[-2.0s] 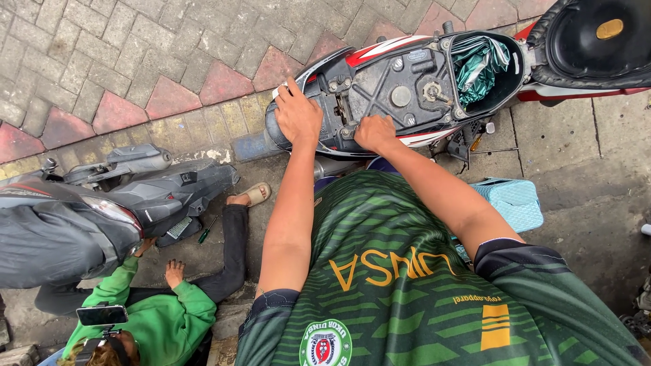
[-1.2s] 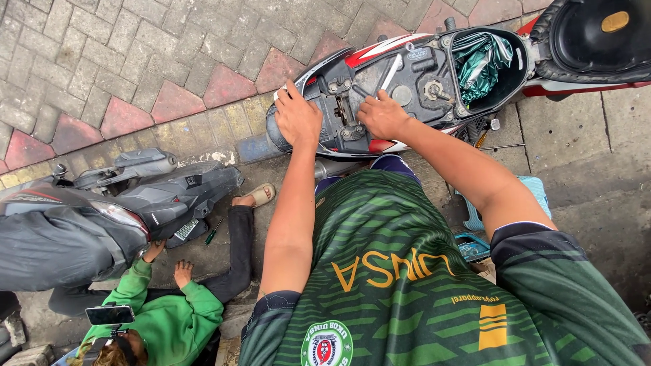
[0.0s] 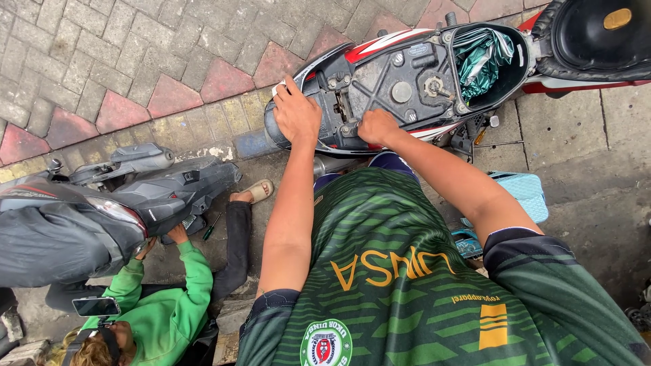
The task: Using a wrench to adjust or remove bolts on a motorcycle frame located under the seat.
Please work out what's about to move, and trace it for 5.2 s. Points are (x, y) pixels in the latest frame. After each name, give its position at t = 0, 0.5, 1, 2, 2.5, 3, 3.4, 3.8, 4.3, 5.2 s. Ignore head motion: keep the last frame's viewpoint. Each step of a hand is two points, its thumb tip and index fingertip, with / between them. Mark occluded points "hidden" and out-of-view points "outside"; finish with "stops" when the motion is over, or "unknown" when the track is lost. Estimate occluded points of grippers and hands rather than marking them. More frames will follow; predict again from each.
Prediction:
silver socket wrench: (388, 116) (380, 74) hidden hidden (402, 88) (406, 109) (410, 124) (382, 73) (394, 157) (414, 138)
right hand: (361, 124)/(369, 128) (360, 120)/(362, 120) (365, 123)/(372, 128) (365, 127)/(369, 129) (359, 118)/(364, 117) (363, 124)/(369, 130) (365, 126)/(368, 126) (360, 118)/(361, 116) (363, 123)/(367, 136) (363, 123)/(368, 131)

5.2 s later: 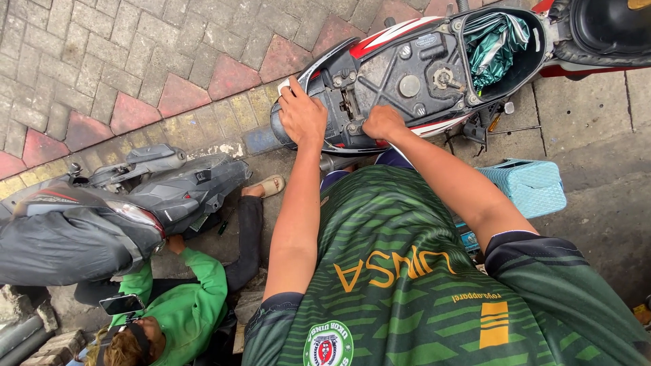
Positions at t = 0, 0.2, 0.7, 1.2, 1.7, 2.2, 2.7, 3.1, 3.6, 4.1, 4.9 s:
silver socket wrench: (422, 135) (427, 131) (435, 131) (444, 132) (430, 131) (417, 155) (363, 124) (409, 151) (415, 142) hidden hidden
right hand: (370, 121)/(375, 129) (368, 127)/(374, 124) (377, 110)/(378, 111) (386, 113)/(386, 113) (364, 114)/(378, 119) (359, 123)/(369, 125) (362, 123)/(368, 126) (362, 123)/(369, 125) (363, 122)/(369, 128) (364, 128)/(371, 132) (366, 129)/(367, 127)

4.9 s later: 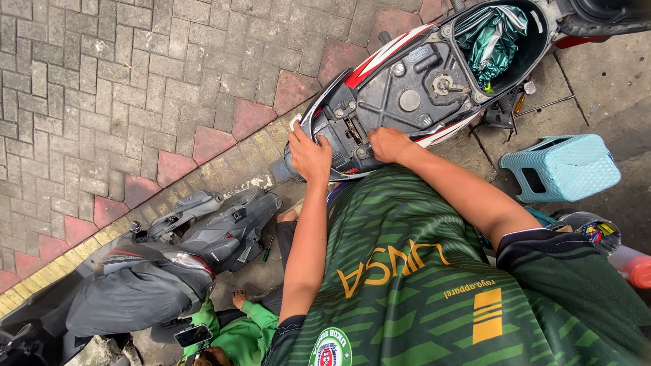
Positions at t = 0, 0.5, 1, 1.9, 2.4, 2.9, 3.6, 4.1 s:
silver socket wrench: hidden (377, 142) (374, 142) (375, 144) (382, 114) (380, 140) (419, 125) (408, 101)
right hand: (377, 146)/(378, 144) (372, 142)/(379, 144) (372, 143)/(378, 145) (375, 146)/(378, 142) (380, 118)/(385, 115) (376, 141)/(379, 137) (376, 147)/(373, 143) (377, 140)/(374, 138)

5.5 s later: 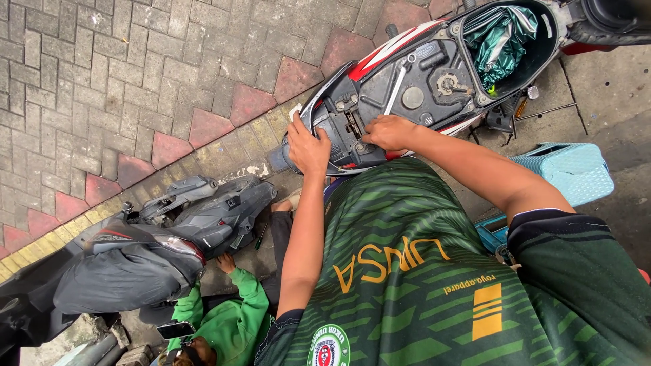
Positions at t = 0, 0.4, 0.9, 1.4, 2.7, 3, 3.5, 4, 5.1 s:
silver socket wrench: (393, 95) (376, 125) (376, 139) (373, 140) (373, 142) (373, 142) hidden hidden hidden
right hand: (372, 139)/(371, 140) (376, 130)/(378, 125) (373, 138)/(380, 137) (371, 141)/(379, 139) (373, 142)/(379, 138) (376, 146)/(378, 138) (358, 150)/(365, 145) stops

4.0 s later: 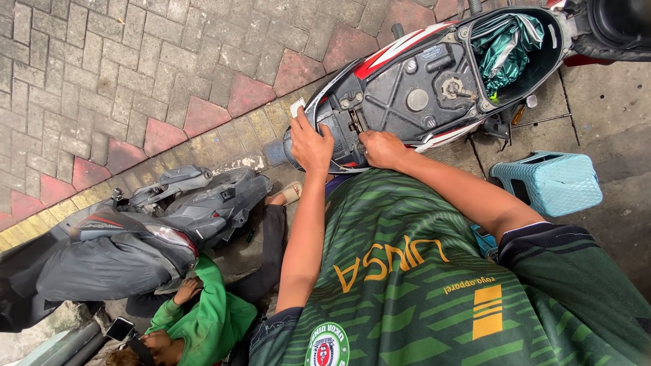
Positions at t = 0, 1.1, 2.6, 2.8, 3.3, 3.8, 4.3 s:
silver socket wrench: hidden hidden (425, 156) (423, 158) (398, 146) (395, 149) (381, 149)
left hand: (321, 128)/(300, 108) (321, 128)/(300, 109) (345, 232)/(351, 203) outside outside outside (335, 173)/(330, 162)
right hand: (365, 151)/(365, 144) (363, 150)/(368, 143) (368, 150)/(372, 141) (368, 150)/(374, 139) (384, 146)/(389, 136) (383, 153)/(387, 142) (374, 152)/(377, 143)

